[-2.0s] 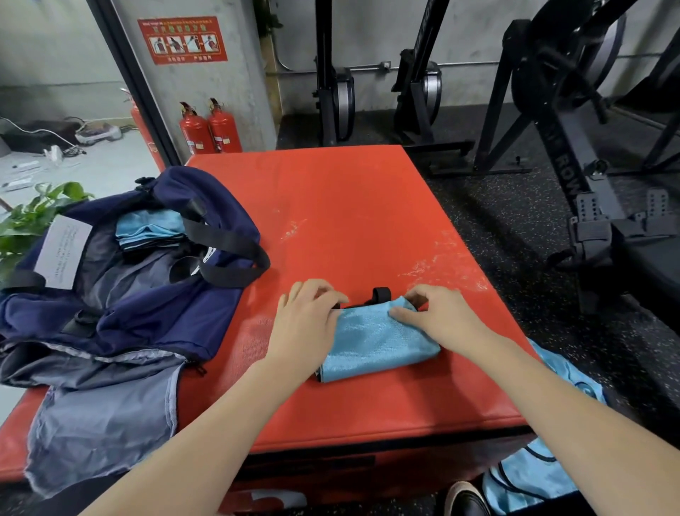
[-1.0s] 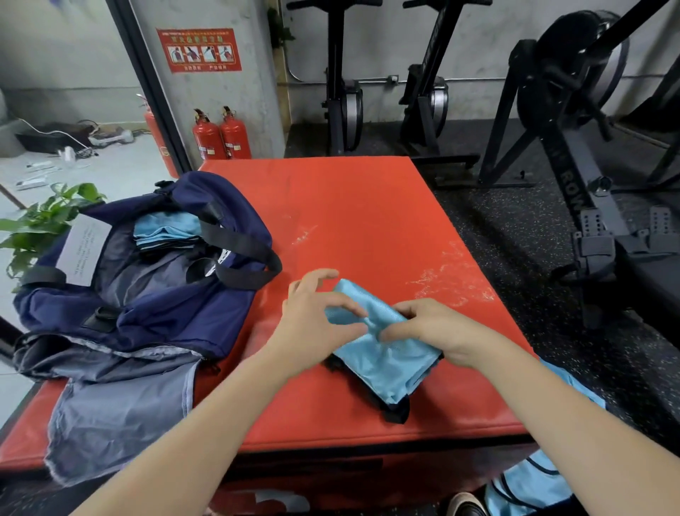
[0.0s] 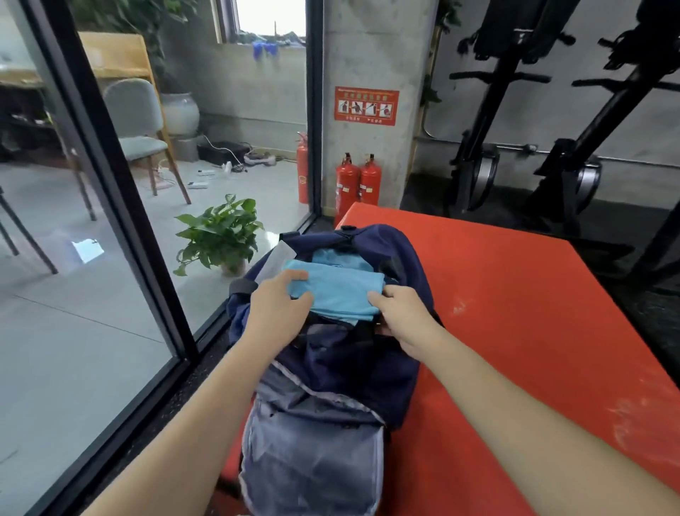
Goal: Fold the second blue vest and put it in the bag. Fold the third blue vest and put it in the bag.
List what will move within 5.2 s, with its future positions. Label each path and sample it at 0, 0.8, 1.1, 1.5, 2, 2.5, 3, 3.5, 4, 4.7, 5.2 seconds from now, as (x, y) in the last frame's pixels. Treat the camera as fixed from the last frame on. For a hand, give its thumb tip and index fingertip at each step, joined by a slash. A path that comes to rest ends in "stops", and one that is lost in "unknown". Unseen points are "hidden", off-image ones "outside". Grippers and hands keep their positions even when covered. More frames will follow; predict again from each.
light blue vest with black trim: hidden hidden hidden hidden outside outside outside outside outside outside (579, 385)
left hand: (306, 294)/(308, 274) (310, 296)/(307, 282) (390, 332)/(399, 319) outside outside outside outside outside unknown
right hand: (366, 298)/(362, 303) (360, 299)/(358, 297) (449, 363)/(441, 360) outside outside outside outside outside unknown

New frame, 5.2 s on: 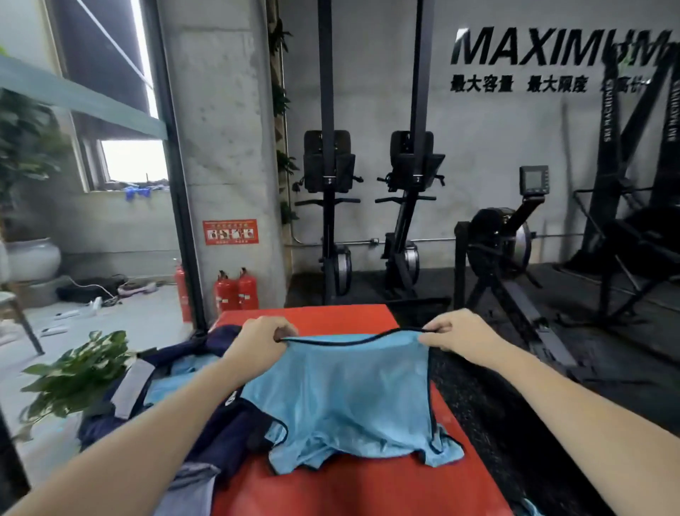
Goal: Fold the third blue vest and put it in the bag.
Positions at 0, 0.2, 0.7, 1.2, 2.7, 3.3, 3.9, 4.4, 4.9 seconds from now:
light blue vest with black trim: (351, 396) (353, 425) (356, 457) (366, 496) (355, 463) (358, 470) (358, 460) (356, 458) (357, 445)
left hand: (278, 347)/(295, 342) (281, 461)/(297, 457) (312, 444)/(308, 453) (321, 391)/(324, 378) (289, 452)/(302, 450) (276, 431)/(289, 423) (249, 443)/(265, 445) (273, 509)/(280, 504) (279, 492)/(274, 503)
right hand: (417, 343)/(423, 342) (429, 461)/(440, 462) (403, 424)/(413, 440) (352, 369)/(352, 361) (363, 441)/(356, 437) (341, 443)/(344, 441) (407, 427)/(407, 419) outside/(426, 509) (426, 490)/(436, 498)

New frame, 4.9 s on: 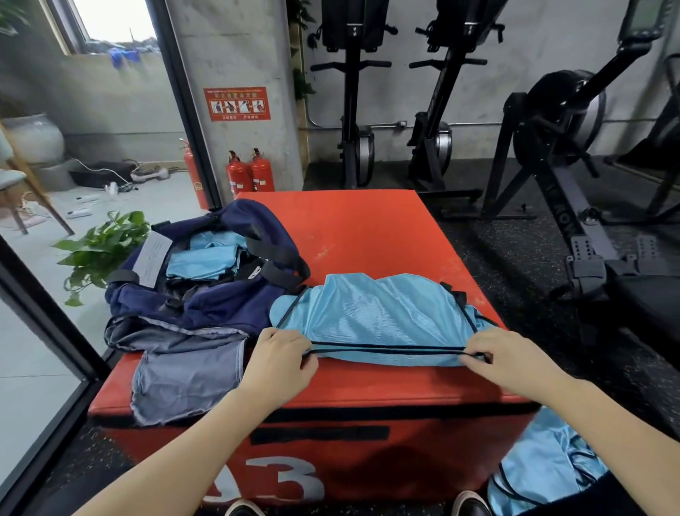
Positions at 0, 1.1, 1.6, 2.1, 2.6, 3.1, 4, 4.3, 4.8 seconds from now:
light blue vest with black trim: (382, 319) (411, 205) (426, 106) (389, 177) (385, 40) (389, 240) (412, 368) (403, 357) (417, 358)
left hand: (310, 354)/(305, 363) (240, 31)/(259, 35) outside (255, 4)/outside outside (256, 263)/(267, 258) (295, 313)/(316, 301) (304, 310)/(317, 293) (424, 276)/(432, 271)
right hand: (460, 360)/(470, 367) (606, 44)/(601, 34) outside (544, 5)/outside outside (527, 273)/(539, 270) (520, 310)/(520, 310) (476, 298)/(476, 297) (455, 274)/(462, 275)

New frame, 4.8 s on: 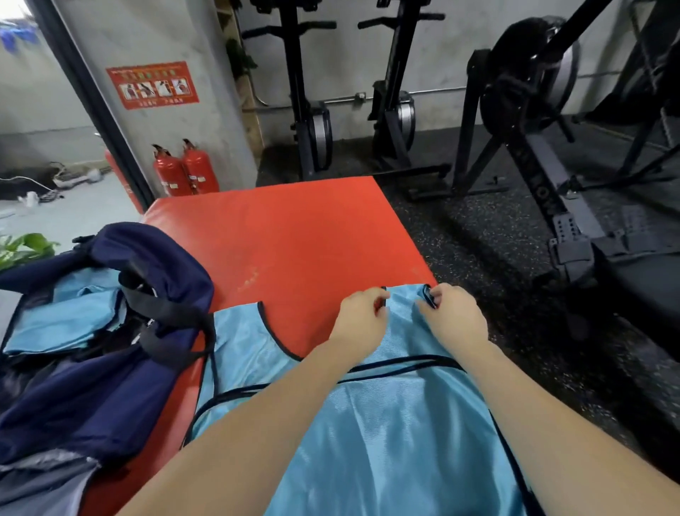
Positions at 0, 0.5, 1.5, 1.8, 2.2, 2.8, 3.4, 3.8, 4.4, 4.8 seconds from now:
light blue vest with black trim: (377, 426) (384, 419) (325, 466) (346, 455) (345, 452) (348, 410) (337, 393) (331, 398) (325, 404) (329, 420)
left hand: (379, 308)/(389, 298) (385, 303)/(392, 298) (240, 397)/(243, 375) (229, 405)/(235, 383) (209, 389)/(207, 388) (207, 344)/(209, 345) (254, 351)/(259, 330) (302, 440)/(283, 381) outside/(245, 492) outside/(248, 504)
right hand: (420, 299)/(429, 297) (431, 296)/(433, 296) (314, 396)/(319, 372) (414, 387)/(415, 352) (442, 350)/(448, 356) (434, 319)/(437, 322) (386, 332)/(398, 308) (400, 428)/(405, 365) (427, 465)/(426, 405) (480, 480)/(463, 451)

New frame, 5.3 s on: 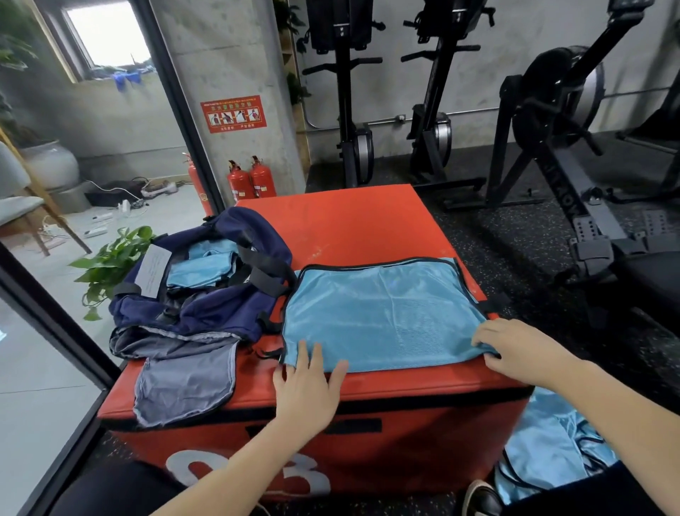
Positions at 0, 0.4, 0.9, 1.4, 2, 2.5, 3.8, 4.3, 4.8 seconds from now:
light blue vest with black trim: (382, 316) (401, 289) (404, 286) (379, 306) (375, 315) (385, 360) (376, 352) (387, 356) (380, 341)
left hand: (343, 364)/(318, 341) (351, 305)/(332, 285) (326, 270)/(334, 256) (317, 356)/(323, 346) (319, 405)/(321, 372) (309, 360)/(304, 364) (327, 297)/(317, 279) (338, 306)/(328, 310) (374, 298)/(359, 289)
right hand: (491, 358)/(483, 354) (484, 347)/(488, 350) (405, 351)/(416, 356) (347, 369)/(350, 361) (451, 378)/(449, 376) (461, 345)/(461, 352) (358, 288)/(366, 268) (401, 301)/(401, 302) (423, 315)/(430, 314)

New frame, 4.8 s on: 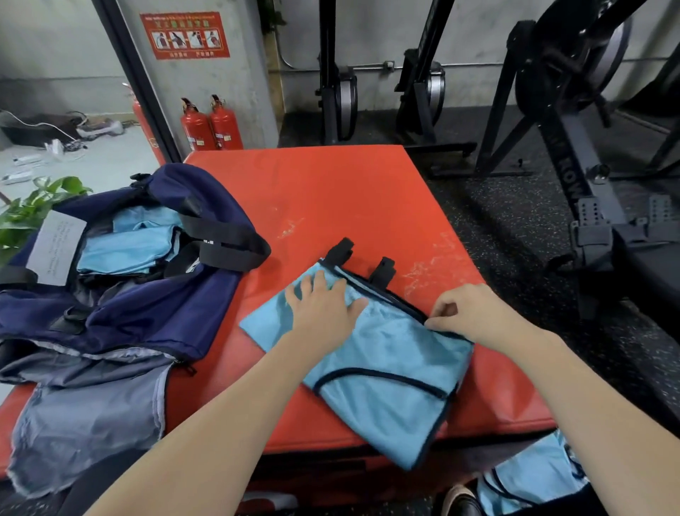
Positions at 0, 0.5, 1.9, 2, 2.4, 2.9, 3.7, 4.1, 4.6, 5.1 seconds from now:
light blue vest with black trim: (367, 356) (362, 352) (389, 389) (386, 381) (376, 352) (372, 347) (378, 336) (367, 316) (367, 309) (380, 345)
left hand: (362, 299)/(342, 283) (386, 309)/(387, 286) (324, 396)/(325, 392) (324, 367)/(324, 366) (316, 308)/(306, 300) (298, 347)/(305, 318) (314, 329)/(328, 325) (341, 360)/(350, 354) (345, 355)/(345, 350) (348, 316)/(348, 321)
right hand: (425, 327)/(433, 326) (423, 374)/(440, 374) (436, 352)/(443, 371) (433, 330)/(436, 344) (401, 290)/(404, 298) (397, 289)/(408, 297) (396, 338)/(421, 354) (372, 380)/(376, 361) (374, 370)/(382, 358) (410, 323)/(409, 323)

